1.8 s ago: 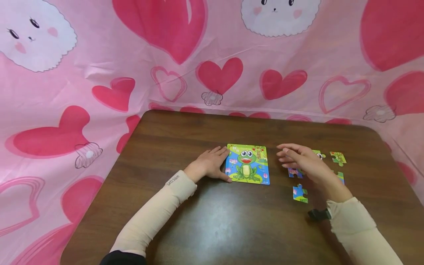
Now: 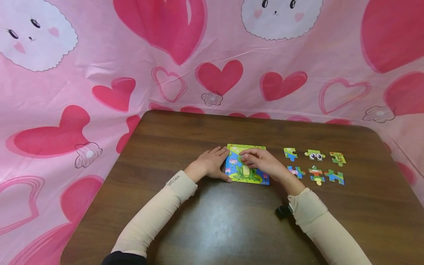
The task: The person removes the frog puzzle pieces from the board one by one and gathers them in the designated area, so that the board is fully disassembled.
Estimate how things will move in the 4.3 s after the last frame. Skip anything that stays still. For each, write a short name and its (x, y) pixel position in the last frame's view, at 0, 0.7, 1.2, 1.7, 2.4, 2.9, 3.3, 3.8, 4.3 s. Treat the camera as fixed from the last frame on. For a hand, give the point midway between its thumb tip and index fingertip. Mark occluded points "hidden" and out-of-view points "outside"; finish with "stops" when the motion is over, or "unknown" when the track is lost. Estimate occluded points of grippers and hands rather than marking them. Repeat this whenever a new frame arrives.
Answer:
green frog belly puzzle piece: (246, 175) (246, 174) (247, 175) (247, 175) (247, 173) (248, 173) (248, 173) (250, 168) (259, 163)
right hand: (243, 156) (242, 158) (248, 158) (247, 161) (246, 167) (245, 169) (244, 171) (249, 164) (258, 158)

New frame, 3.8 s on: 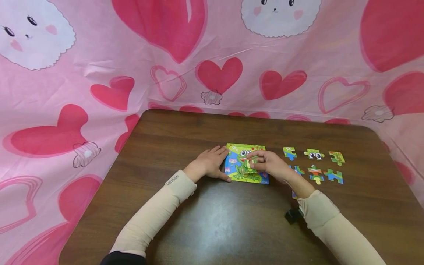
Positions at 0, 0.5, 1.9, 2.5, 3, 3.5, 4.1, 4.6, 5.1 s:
green frog belly puzzle piece: (250, 167) (258, 162) (320, 168) (325, 187) (324, 193) (323, 195) stops
right hand: (248, 163) (257, 158) (323, 165) (330, 183) (329, 189) (329, 188) (333, 188) (332, 185) (310, 170)

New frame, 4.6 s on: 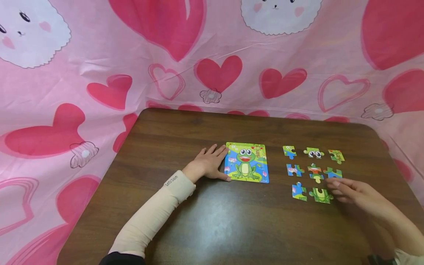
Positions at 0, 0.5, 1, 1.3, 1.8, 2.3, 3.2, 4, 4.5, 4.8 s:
right hand: (332, 183) (311, 168) (280, 160) (266, 157) (256, 157) (256, 158) (253, 161) (252, 168) (254, 166) (260, 159)

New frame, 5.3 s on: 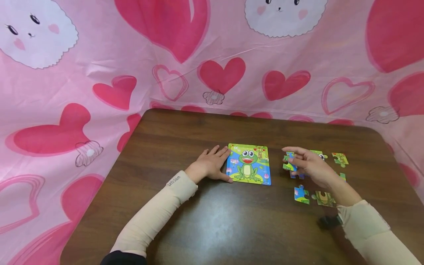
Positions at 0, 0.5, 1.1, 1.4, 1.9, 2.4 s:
blue corner puzzle piece with frog leg: (290, 165) (329, 170) (351, 181) (360, 192) (350, 202) (350, 203)
right hand: (286, 155) (329, 161) (357, 175) (365, 186) (360, 197) (365, 194)

